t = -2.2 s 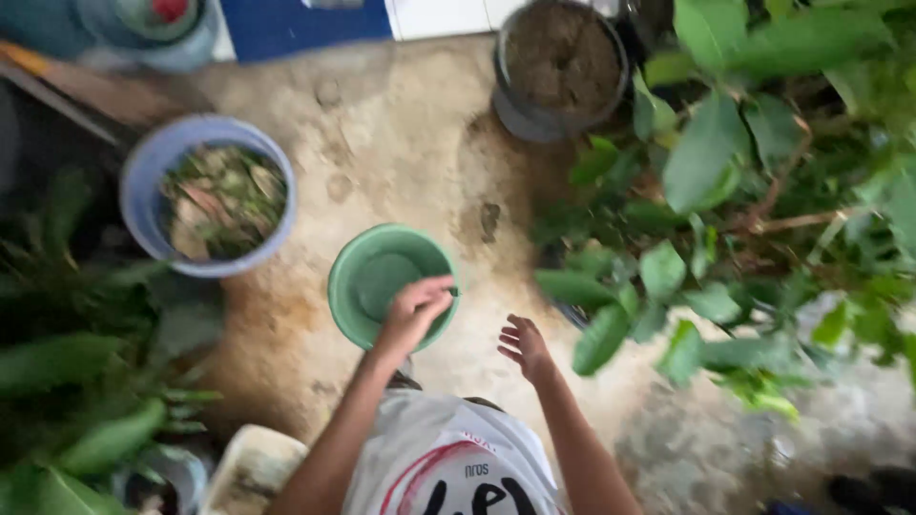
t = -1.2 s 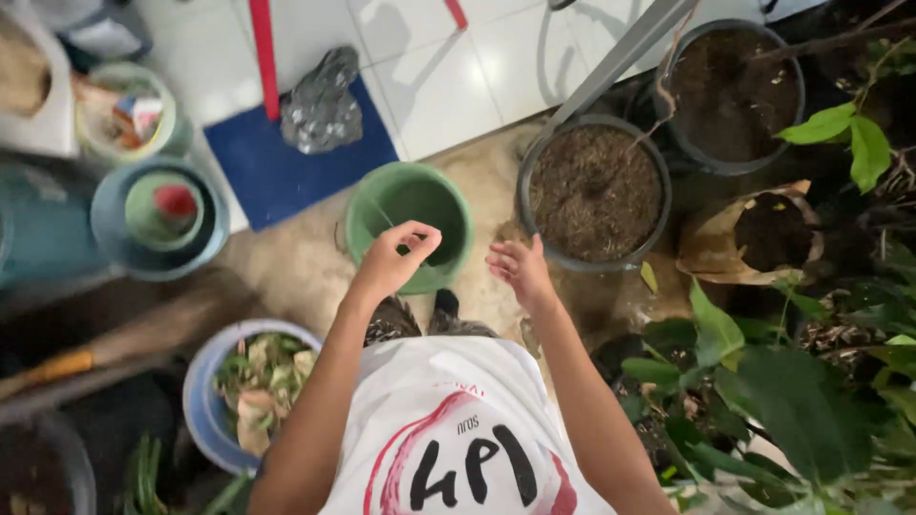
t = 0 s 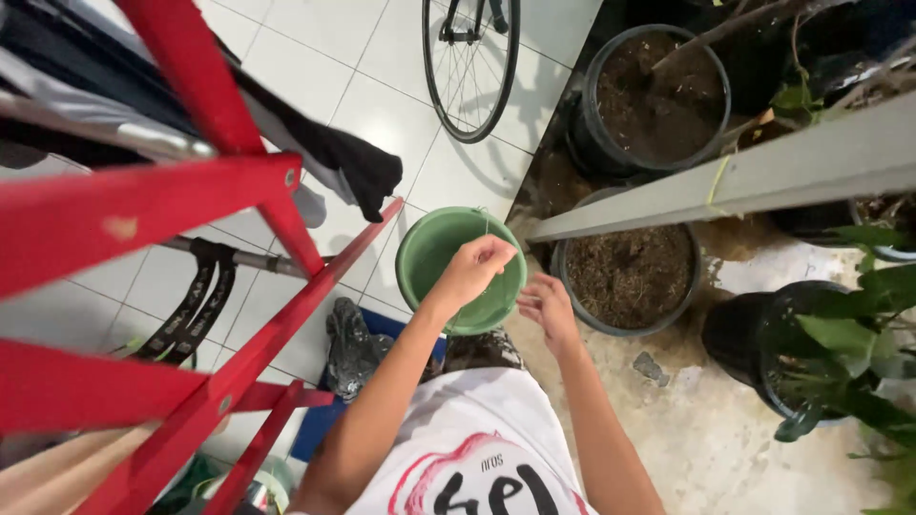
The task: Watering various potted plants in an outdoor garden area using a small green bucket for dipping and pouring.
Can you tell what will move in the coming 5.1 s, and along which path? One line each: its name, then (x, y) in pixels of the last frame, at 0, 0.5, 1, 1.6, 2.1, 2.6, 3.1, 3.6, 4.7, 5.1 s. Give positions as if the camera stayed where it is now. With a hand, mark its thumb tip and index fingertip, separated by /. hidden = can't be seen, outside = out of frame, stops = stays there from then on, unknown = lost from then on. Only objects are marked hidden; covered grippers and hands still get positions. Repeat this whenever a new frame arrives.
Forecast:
small green bucket: (459, 270) (472, 131) (347, 9) outside outside outside outside outside outside outside
left hand: (512, 253)/(512, 258) (466, 115)/(470, 119) outside outside outside outside outside outside outside outside
right hand: (537, 288)/(536, 276) (531, 148)/(523, 148) (402, 25)/(399, 30) outside outside outside outside outside outside outside

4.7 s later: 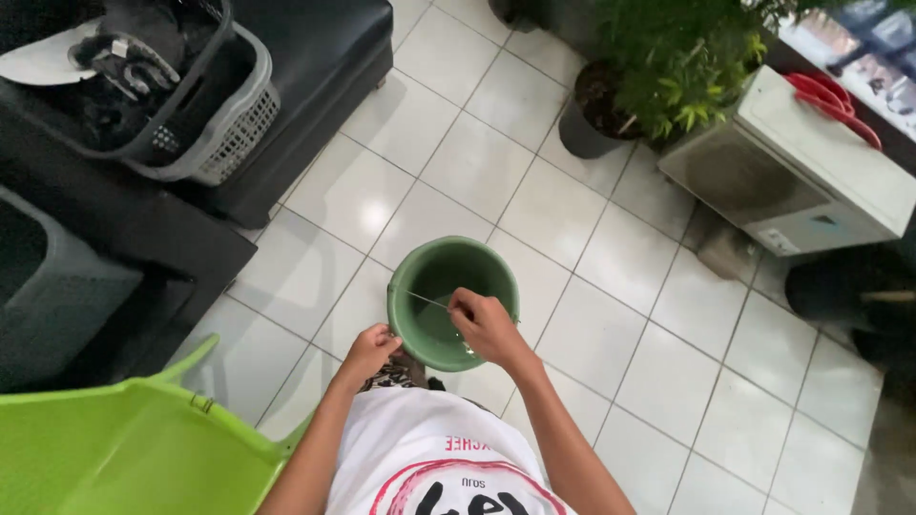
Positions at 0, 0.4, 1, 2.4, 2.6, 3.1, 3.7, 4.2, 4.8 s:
small green bucket: (454, 303) (452, 54) outside outside outside outside outside outside outside
left hand: (400, 338)/(400, 331) (405, 158)/(403, 157) outside outside outside outside outside outside outside
right hand: (456, 308)/(457, 310) (464, 75)/(464, 78) outside outside outside outside outside outside outside

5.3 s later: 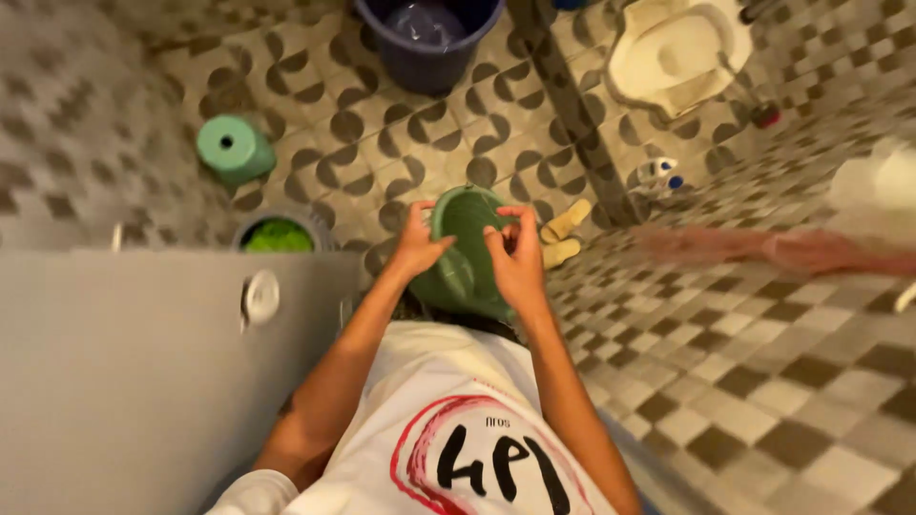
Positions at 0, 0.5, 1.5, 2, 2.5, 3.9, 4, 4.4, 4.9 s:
small green bucket: (467, 252) (509, 35) outside (425, 23) (437, 27) outside outside (412, 174) (424, 421)
left hand: (454, 234)/(433, 206) (451, 117)/(449, 130) (447, 38)/(453, 41) (449, 34)/(444, 37) (452, 48)/(450, 48) (457, 50)/(461, 52) (460, 75)/(464, 78) (468, 176)/(472, 185) (449, 320)/(455, 319)
right hand: (489, 230)/(501, 215) (521, 26)/(522, 26) outside outside outside outside outside (413, 165)/(411, 161) (439, 417)/(426, 397)

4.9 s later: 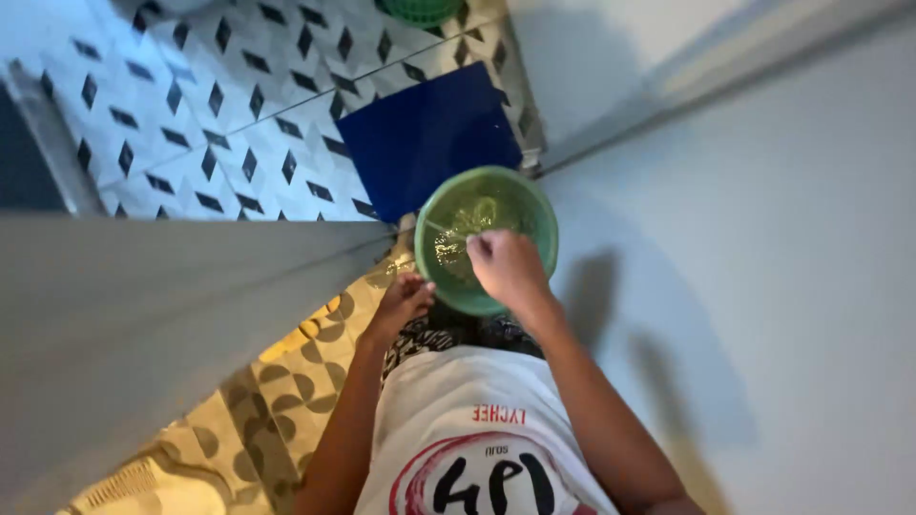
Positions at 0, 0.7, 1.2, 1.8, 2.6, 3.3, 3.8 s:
small green bucket: (485, 239) outside outside outside outside outside outside
left hand: (431, 292)/(424, 285) (366, 99)/(353, 107) (196, 26)/(210, 42) outside outside outside outside
right hand: (469, 243)/(479, 260) outside outside outside outside outside outside

